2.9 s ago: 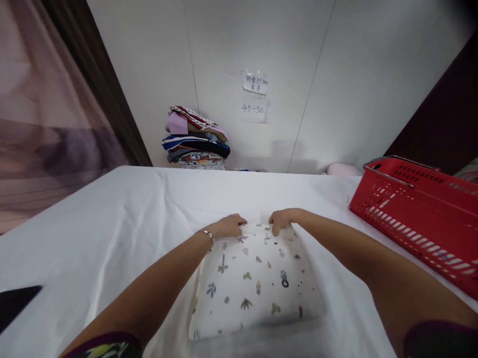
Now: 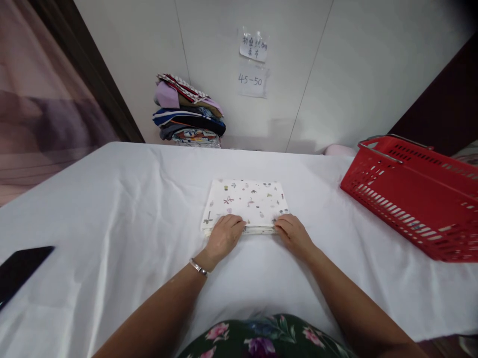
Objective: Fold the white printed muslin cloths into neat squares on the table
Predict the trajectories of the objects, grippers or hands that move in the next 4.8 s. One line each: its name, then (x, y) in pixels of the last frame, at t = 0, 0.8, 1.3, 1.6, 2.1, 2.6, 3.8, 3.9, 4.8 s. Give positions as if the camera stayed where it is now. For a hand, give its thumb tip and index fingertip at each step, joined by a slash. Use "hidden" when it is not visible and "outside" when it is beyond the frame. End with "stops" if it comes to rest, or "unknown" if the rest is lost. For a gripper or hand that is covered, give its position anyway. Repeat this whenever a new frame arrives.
left hand: (243, 227)/(246, 226) (242, 229)/(245, 229) (227, 230)/(233, 230) (225, 232)/(233, 230) (237, 236)/(247, 225) (234, 237)/(244, 231) (250, 232)/(254, 220) stops
right hand: (278, 227)/(272, 226) (276, 231)/(270, 227) (278, 231)/(272, 230) (276, 233)/(268, 226) (270, 231)/(265, 229) (253, 248)/(245, 229) (292, 220)/(297, 227) (292, 219)/(299, 225) (286, 225)/(293, 229)

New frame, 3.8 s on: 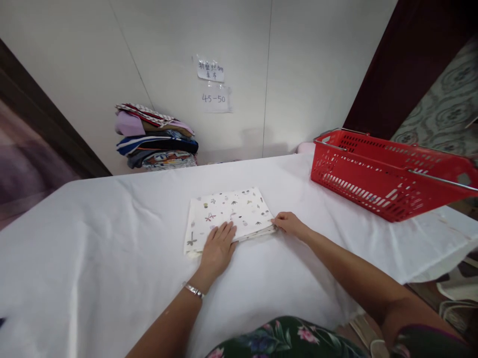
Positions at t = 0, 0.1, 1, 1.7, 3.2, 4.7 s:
left hand: (235, 241)/(237, 228) (235, 241)/(238, 228) (233, 238)/(235, 229) (230, 240)/(236, 232) (210, 255)/(215, 242) (220, 245)/(217, 230)
right hand: (272, 219)/(278, 225) (272, 218)/(279, 222) (268, 226)/(275, 227) (271, 226)/(277, 224) (242, 258)/(229, 241) (254, 239)/(253, 222)

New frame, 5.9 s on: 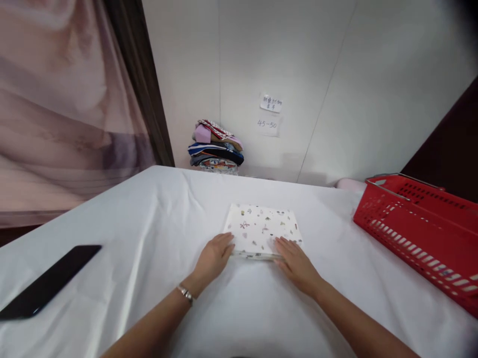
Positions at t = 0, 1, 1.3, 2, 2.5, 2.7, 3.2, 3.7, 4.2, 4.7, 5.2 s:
left hand: (231, 247)/(234, 238) (218, 253)/(227, 243) (240, 251)/(245, 236) (249, 249)/(250, 234) (250, 248)/(250, 235) (258, 244)/(256, 231) (265, 257)/(264, 235) (263, 265)/(264, 240) (239, 240)/(238, 230) (237, 224)/(225, 219) (239, 236)/(227, 223)
right hand: (279, 263)/(273, 245) (255, 256)/(249, 253) (256, 258)/(247, 253) (270, 254)/(268, 239) (277, 232)/(280, 222) (277, 233)/(280, 223) (255, 220)/(257, 209) (255, 223)/(256, 212) (281, 229)/(283, 217) (290, 234)/(295, 219) (296, 236)/(303, 222)

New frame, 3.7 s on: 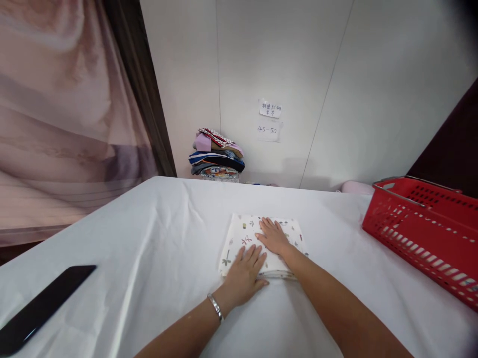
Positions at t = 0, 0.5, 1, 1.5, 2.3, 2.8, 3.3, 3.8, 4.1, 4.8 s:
white printed muslin cloth: (264, 245) (264, 245) (265, 245) (273, 248) (266, 251) (269, 252) stops
left hand: (268, 283)/(268, 254) (241, 256)/(240, 244) (238, 237)/(226, 231) (241, 250)/(228, 235) (257, 243)/(251, 228) (257, 242)/(251, 228) (269, 279)/(269, 264) (269, 273)/(270, 274) (271, 279)/(272, 272) (272, 281)/(275, 271)
right hand: (257, 234)/(259, 222) (286, 241)/(287, 227) (296, 246)/(300, 229) (302, 248)/(309, 232) unknown

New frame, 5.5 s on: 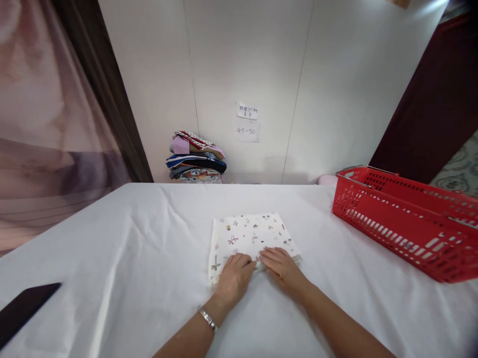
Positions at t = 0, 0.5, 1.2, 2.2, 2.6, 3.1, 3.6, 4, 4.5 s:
left hand: (251, 267)/(257, 268) (249, 269)/(250, 272) (218, 258)/(214, 256) (218, 264)/(212, 251) (219, 264)/(216, 253) (220, 262)/(216, 253) (218, 260)/(215, 252) (237, 271)/(242, 265) (239, 270)/(241, 266)
right hand: (270, 267)/(258, 260) (271, 270)/(256, 263) (272, 272)/(258, 264) (221, 239)/(218, 231) (213, 231)/(217, 220) (223, 261)/(222, 250) (287, 271)/(282, 254) (286, 264)/(280, 251) (287, 266)/(281, 253)

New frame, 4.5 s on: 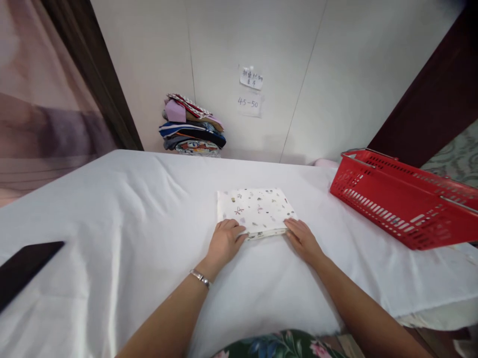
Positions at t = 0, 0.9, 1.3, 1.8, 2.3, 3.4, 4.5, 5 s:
left hand: (245, 235)/(246, 232) (246, 235)/(249, 233) (245, 233)/(248, 236) (244, 233)/(250, 235) (246, 235)/(251, 234) (251, 242)/(256, 227) (244, 230)/(244, 214) (232, 210)/(224, 202)
right hand: (289, 234)/(283, 223) (288, 233)/(281, 223) (286, 234)/(279, 223) (287, 235)/(278, 224) (270, 243)/(258, 230) (292, 236)/(284, 223) (268, 207)/(265, 197) (273, 202)/(274, 195)

